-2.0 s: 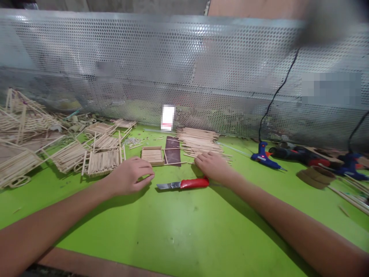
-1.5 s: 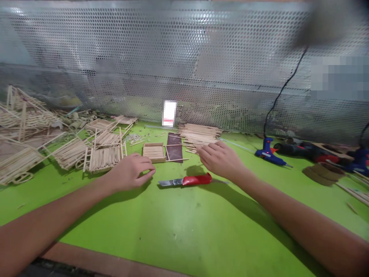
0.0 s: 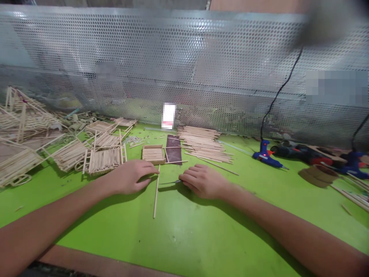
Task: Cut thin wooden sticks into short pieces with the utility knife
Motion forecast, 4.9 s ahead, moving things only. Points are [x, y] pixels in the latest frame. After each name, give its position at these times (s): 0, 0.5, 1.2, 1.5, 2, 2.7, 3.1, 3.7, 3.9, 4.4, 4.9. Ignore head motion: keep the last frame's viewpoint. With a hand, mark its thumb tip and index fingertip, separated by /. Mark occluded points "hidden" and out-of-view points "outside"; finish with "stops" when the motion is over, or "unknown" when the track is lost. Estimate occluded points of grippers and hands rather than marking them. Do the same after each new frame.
red and black utility knife: [178, 182] [177, 191] [170, 208] [170, 209] [170, 211] [169, 211] [167, 210] [170, 211] [171, 210] [171, 211] [163, 209]
thin wooden stick: [157, 191] [159, 190] [162, 189] [162, 190] [164, 187] [162, 189] [161, 189] [160, 187] [161, 187] [160, 189] [155, 188]
left hand: [151, 179]/[159, 175] [159, 189]/[165, 177] [164, 189]/[167, 177] [161, 185]/[169, 179] [163, 213]/[155, 213] [158, 209]/[149, 217] [157, 215]/[153, 208] [165, 215]/[166, 207] [163, 217]/[166, 205] [160, 207]/[154, 213] [150, 210]/[152, 200]
right hand: [183, 183]/[180, 181] [181, 193]/[185, 192] [178, 209]/[181, 211] [181, 211]/[182, 212] [184, 213]/[182, 214] [181, 212]/[181, 216] [176, 212]/[178, 213] [175, 211]/[180, 213] [177, 211]/[183, 214] [176, 212]/[182, 216] [171, 210]/[173, 211]

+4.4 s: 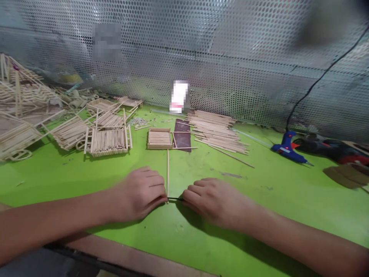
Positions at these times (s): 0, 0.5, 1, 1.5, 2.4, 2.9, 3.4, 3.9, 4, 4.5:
red and black utility knife: [178, 199] [169, 197] [197, 200] [194, 198] [189, 197] [187, 196] [190, 196] [193, 198] [192, 197] [187, 194]
thin wooden stick: [168, 176] [163, 175] [192, 173] [188, 175] [186, 175] [184, 173] [184, 174] [185, 176] [185, 174] [182, 174]
left hand: [168, 196]/[160, 201] [157, 198]/[158, 188] [191, 213]/[200, 187] [184, 203]/[194, 188] [181, 191]/[174, 195] [177, 199]/[188, 191] [180, 199]/[187, 192] [185, 193]/[178, 194] [185, 192]/[178, 194] [175, 188]/[174, 190]
right hand: [183, 201]/[189, 205] [178, 198]/[179, 200] [203, 201]/[207, 203] [200, 201]/[205, 204] [196, 200]/[200, 204] [195, 201]/[196, 202] [195, 200]/[200, 203] [197, 199]/[204, 203] [197, 199]/[204, 203] [190, 197]/[198, 199]

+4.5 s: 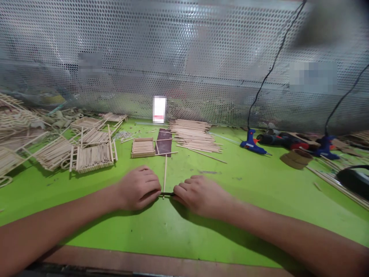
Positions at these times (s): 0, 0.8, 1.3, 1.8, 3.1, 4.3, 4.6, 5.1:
red and black utility knife: [171, 194] [181, 205] [185, 198] [185, 182] [196, 172] stops
thin wooden stick: [165, 176] [157, 189] [157, 189] [164, 181] [163, 194] [170, 187] [170, 185] [168, 183]
left hand: [159, 190]/[159, 193] [167, 202]/[162, 202] [164, 196]/[165, 200] [166, 181]/[159, 191] [171, 197]/[166, 194] [166, 196]/[171, 188] [165, 192]/[171, 186] [164, 195]/[169, 187]
right hand: [174, 197]/[181, 198] [184, 206]/[183, 202] [188, 204]/[184, 200] [183, 183]/[181, 185] [178, 194]/[172, 194] [191, 192]/[182, 192] [181, 188]/[178, 188] [177, 185]/[174, 187]

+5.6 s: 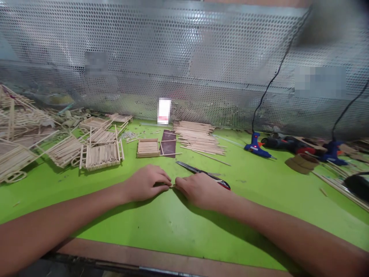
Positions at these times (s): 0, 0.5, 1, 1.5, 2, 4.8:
thin wooden stick: [173, 186] [169, 186] [170, 186] [170, 187] [171, 189] [186, 188]
left hand: [170, 188]/[172, 187] [164, 184]/[166, 179] [167, 185]/[167, 185] [167, 187]/[166, 187] [170, 190]/[168, 190] [146, 169]/[142, 179]
right hand: [181, 187]/[181, 189] [178, 186]/[182, 191] [176, 187]/[180, 189] [174, 187]/[178, 189] [172, 190]/[177, 192] [178, 220]/[184, 217]

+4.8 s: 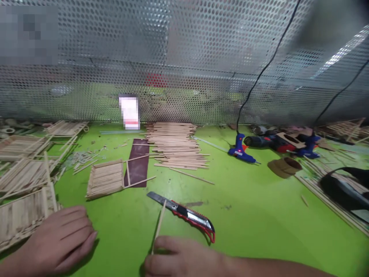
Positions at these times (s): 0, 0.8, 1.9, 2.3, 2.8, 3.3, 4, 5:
red and black utility knife: [184, 214] [172, 202] [145, 249] stops
thin wooden stick: [159, 229] [135, 240] [141, 215] [140, 216] stops
left hand: [94, 227]/[90, 241] [128, 227]/[142, 220] [138, 210]/[145, 196] [137, 209]/[144, 196] [137, 209]/[144, 196] [136, 209]/[143, 196] [132, 222]/[137, 214] [135, 246]/[130, 259]
right hand: outside [171, 203]/[172, 199] [158, 244]/[154, 245] [158, 245]/[154, 248] [158, 249]/[154, 250] stops

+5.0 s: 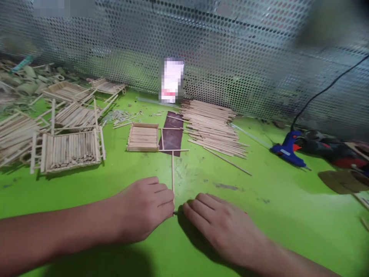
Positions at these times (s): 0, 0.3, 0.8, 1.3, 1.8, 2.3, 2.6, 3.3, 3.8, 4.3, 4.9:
red and black utility knife: [177, 213] [172, 212] [169, 211] [173, 212] [174, 214] [157, 210] [162, 208] [183, 197] [181, 195] [181, 195] [184, 196]
thin wooden stick: [173, 183] [168, 183] [167, 184] [166, 180] [168, 182] [156, 181] [158, 182] [182, 175] [181, 174] [180, 173] [180, 176]
left hand: [172, 207]/[164, 216] [163, 207]/[156, 216] [171, 222]/[176, 195] [170, 213]/[172, 203] [167, 207]/[160, 218] [149, 207]/[146, 216] [154, 213]/[154, 207] [174, 206]/[188, 189] [175, 205]/[185, 191] [180, 204]/[183, 192] [180, 199]/[174, 198]
right hand: [192, 217]/[186, 218] [185, 215]/[180, 218] [178, 218]/[176, 216] [183, 217]/[182, 214] [184, 215]/[180, 215] [168, 215]/[168, 216] [175, 211]/[173, 213] [195, 199]/[190, 198] [192, 199]/[188, 199] [193, 201]/[189, 199] [195, 201]/[190, 199]

